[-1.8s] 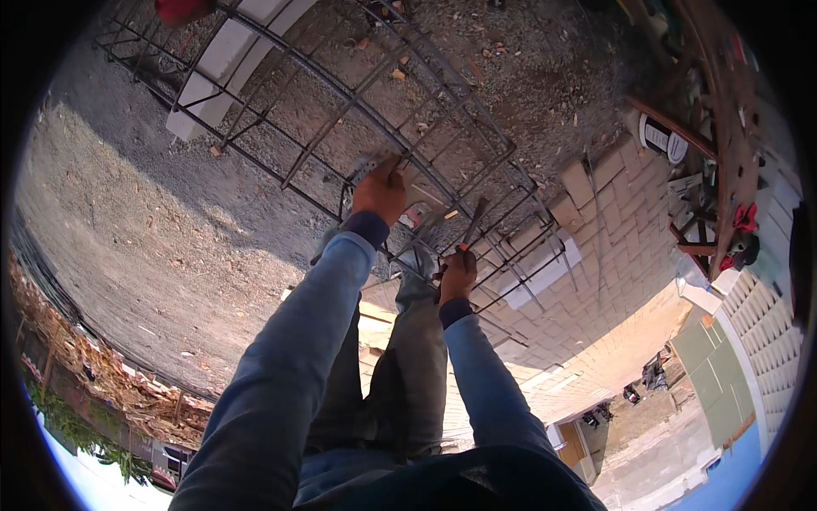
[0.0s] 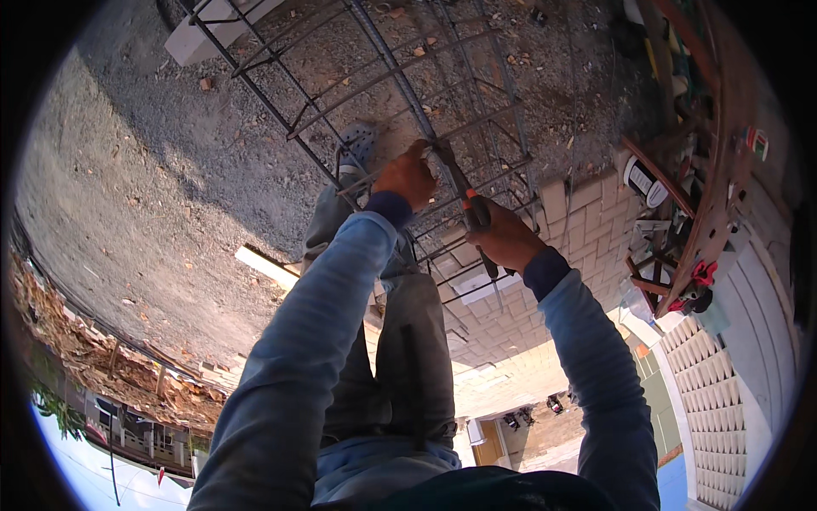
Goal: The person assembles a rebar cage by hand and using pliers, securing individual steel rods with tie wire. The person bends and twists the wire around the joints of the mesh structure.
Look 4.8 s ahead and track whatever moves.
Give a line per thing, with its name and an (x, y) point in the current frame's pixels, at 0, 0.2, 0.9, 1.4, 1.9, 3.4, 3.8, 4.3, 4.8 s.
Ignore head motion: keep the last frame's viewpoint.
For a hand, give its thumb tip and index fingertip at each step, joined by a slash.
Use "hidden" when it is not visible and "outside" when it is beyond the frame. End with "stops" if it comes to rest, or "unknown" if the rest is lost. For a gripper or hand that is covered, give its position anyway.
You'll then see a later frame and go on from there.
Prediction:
dark pincer pliers with orange bands: (468, 195) (483, 193) (445, 202) (441, 215) (470, 205) (458, 204) (459, 203) (429, 294) (352, 466)
left hand: (427, 168)/(423, 144) (433, 167)/(427, 144) (423, 155)/(418, 134) (452, 188)/(445, 199) (451, 161)/(457, 184) (459, 175)/(452, 186) (456, 169)/(447, 190) (404, 236)/(405, 245) (347, 434)/(359, 416)
right hand: (470, 235)/(467, 212) (490, 227)/(491, 199) (426, 229)/(417, 241) (424, 256)/(411, 263) (459, 252)/(449, 252) (435, 255)/(440, 247) (418, 262)/(430, 268) (389, 345)/(390, 347) (348, 443)/(335, 406)

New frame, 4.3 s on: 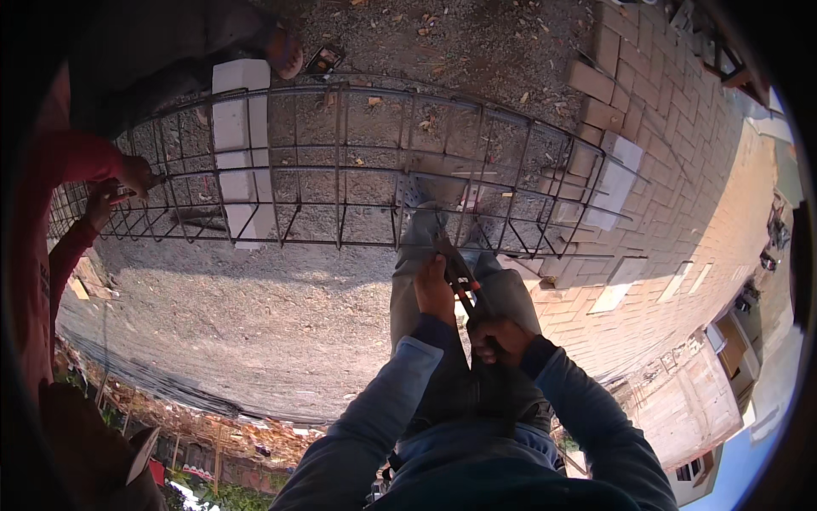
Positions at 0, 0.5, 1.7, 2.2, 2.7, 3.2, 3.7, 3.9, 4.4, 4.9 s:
dark pincer pliers with orange bands: (465, 289) (450, 429) (247, 505) outside outside outside outside outside (354, 465) (370, 352)
thin tie wire: hidden hidden (286, 509) (320, 489) (329, 454) (311, 495) outside outside (236, 510) (232, 430)
left hand: (439, 254)/(451, 255) (421, 412)/(435, 398) (218, 508)/outside outside outside outside outside outside (207, 503)/(208, 502) (186, 421)/(188, 418)
right hand: (474, 336)/(479, 335) (485, 422)/(470, 396) (340, 501)/(337, 495) (397, 441)/(396, 432) (427, 369)/(428, 358) outside outside/(357, 509) outside/(393, 499) (346, 460)/(350, 448) (368, 351)/(385, 336)

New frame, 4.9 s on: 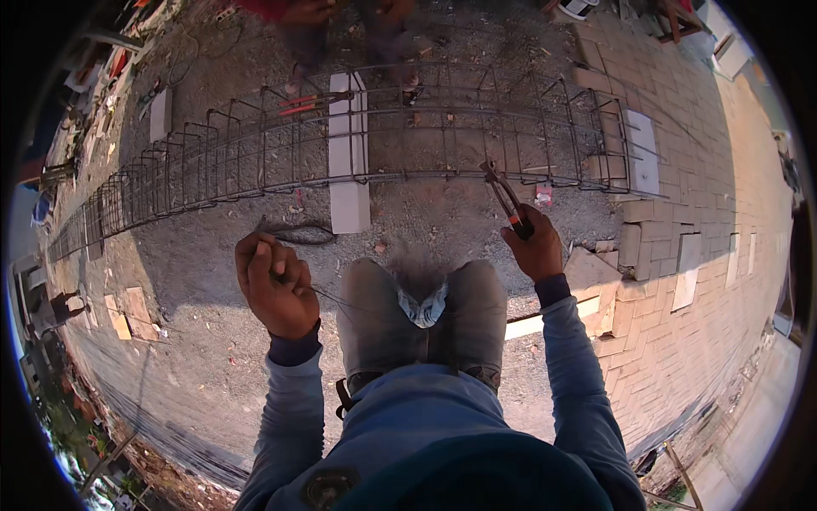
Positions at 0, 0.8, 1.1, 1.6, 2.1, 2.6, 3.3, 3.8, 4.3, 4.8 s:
dark pincer pliers with orange bands: (514, 217) (437, 157) stops
thin tie wire: (327, 295) (364, 256) (380, 252) (412, 233) (418, 227) (424, 226) (442, 214) (434, 202) (473, 303) (620, 340)
left hand: (258, 246)/(267, 239) (340, 237)/(345, 234) (339, 231)/(345, 228) (401, 245)/(420, 235) (389, 243)/(389, 240) (371, 236)/(372, 235) (378, 243)/(382, 237) (360, 221)/(365, 213) (344, 319)/(349, 305) (523, 362)/(534, 345)
right hand: (509, 233)/(524, 207) (418, 192)/(418, 164) (392, 264)/(386, 260) (421, 229)/(405, 227) (453, 221)/(439, 218) (474, 229)/(472, 221) (502, 200)/(504, 197) (515, 197)/(518, 201) (603, 288)/(602, 291) (681, 350)/(677, 351)

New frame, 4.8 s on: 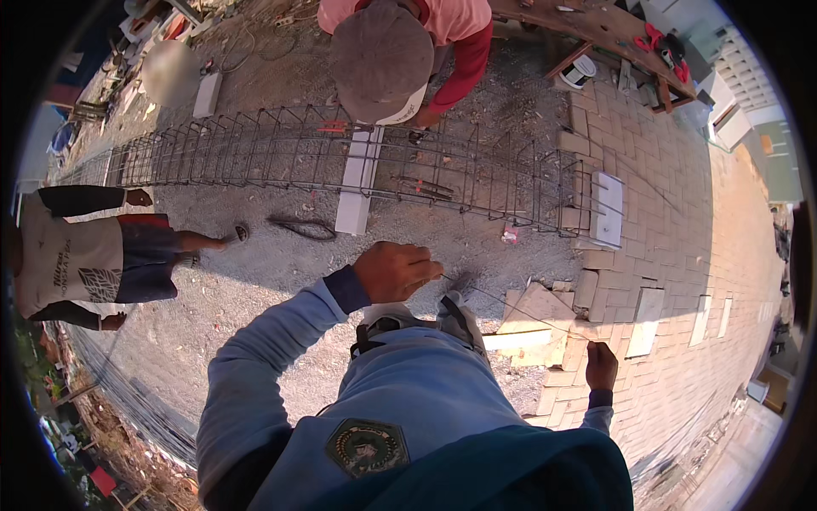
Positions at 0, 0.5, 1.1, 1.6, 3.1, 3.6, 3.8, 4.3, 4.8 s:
dark pincer pliers with orange bands: (423, 187) (423, 187) (423, 187) (423, 187) (440, 187) (472, 192) (479, 180) (474, 182) (456, 185)
thin tie wire: (517, 308) (533, 280) (537, 177) (536, 194) (554, 182) (525, 177) (537, 185) (568, 208) (526, 181)
left hand: (431, 283)/(438, 274) (510, 286)/(506, 282) (505, 177)/(501, 177) (518, 196)/(511, 198) (450, 197)/(437, 193) (477, 201)/(472, 204) (485, 189)/(479, 189) (480, 189)/(469, 191) (462, 193)/(448, 190)
right hand: (592, 345)/(589, 348) (550, 290)/(546, 269) (575, 179)/(571, 188) (552, 195)/(553, 198) (538, 176)/(533, 174) (530, 179)/(525, 176) (518, 193)/(514, 190) (523, 200)/(519, 197) (536, 184)/(529, 180)

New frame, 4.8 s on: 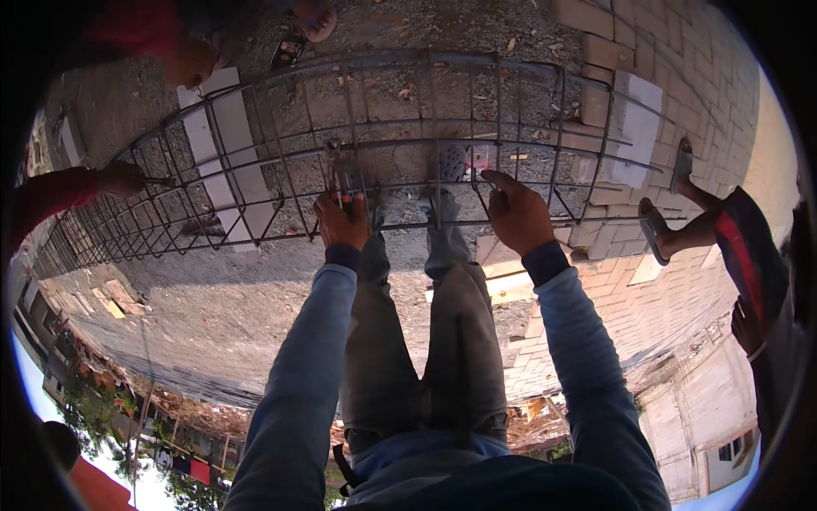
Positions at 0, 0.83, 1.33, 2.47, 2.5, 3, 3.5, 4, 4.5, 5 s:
dark pincer pliers with orange bands: (342, 198) (342, 180) (342, 180) (342, 180) (342, 180) (342, 180) (342, 180) (342, 180) (342, 180) hidden
thin tie wire: (477, 180) (459, 146) (462, 147) (430, 142) (430, 142) (439, 143) (440, 146) (452, 182) (434, 216) hidden
left hand: (360, 197)/(335, 197) (474, 169)/(454, 153) (470, 169)/(469, 168) (408, 132)/(408, 134) (408, 133)/(408, 134) (428, 153)/(425, 147) (419, 126)/(422, 110) (438, 140)/(450, 152) (429, 160)/(420, 157) (367, 154)/(329, 149)
right hand: (499, 191)/(487, 174) (474, 130)/(473, 131) (461, 125)/(465, 128) (436, 146)/(445, 145) (435, 147)/(445, 146) (440, 150)/(448, 148) (434, 149)/(446, 149) (454, 193)/(455, 196) (425, 260)/(426, 257) (486, 283)/(484, 281)

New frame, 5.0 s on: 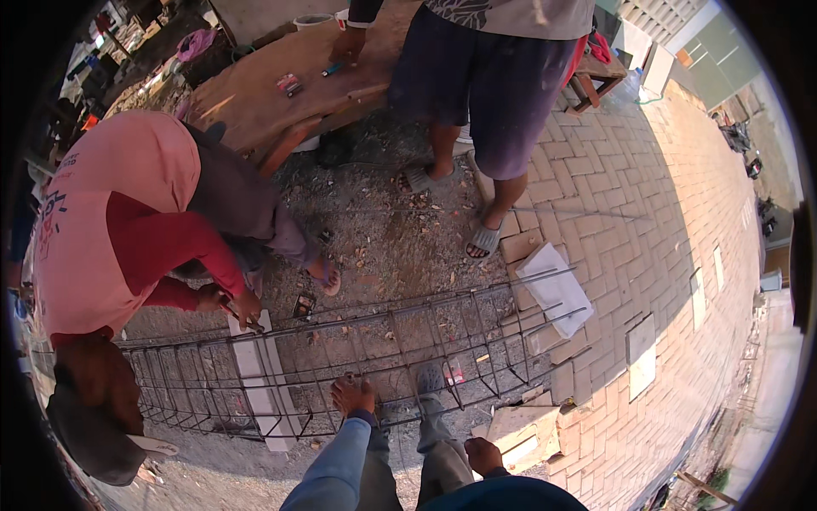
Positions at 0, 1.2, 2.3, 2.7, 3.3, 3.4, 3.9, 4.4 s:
dark pincer pliers with orange bands: hidden (442, 400) (427, 401) (445, 386) (452, 386) (451, 386) (457, 368) (457, 364)
thin tie wire: hidden (418, 392) (458, 429) (475, 444) (543, 351) (533, 324) (504, 327) hidden
left hand: (368, 380)/(345, 378) (410, 386)/(411, 387) (426, 396)/(432, 404) (440, 371)/(447, 380) (432, 364)/(443, 365) (431, 364)/(441, 364) (433, 357)/(444, 360) (433, 357)/(445, 359)
right hand: (464, 445)/(464, 446) (439, 413)/(439, 406) (426, 408)/(427, 419) (458, 403)/(464, 396) (475, 382)/(473, 386) (467, 387)/(469, 386) (472, 370)/(470, 359) (478, 358)/(477, 353)

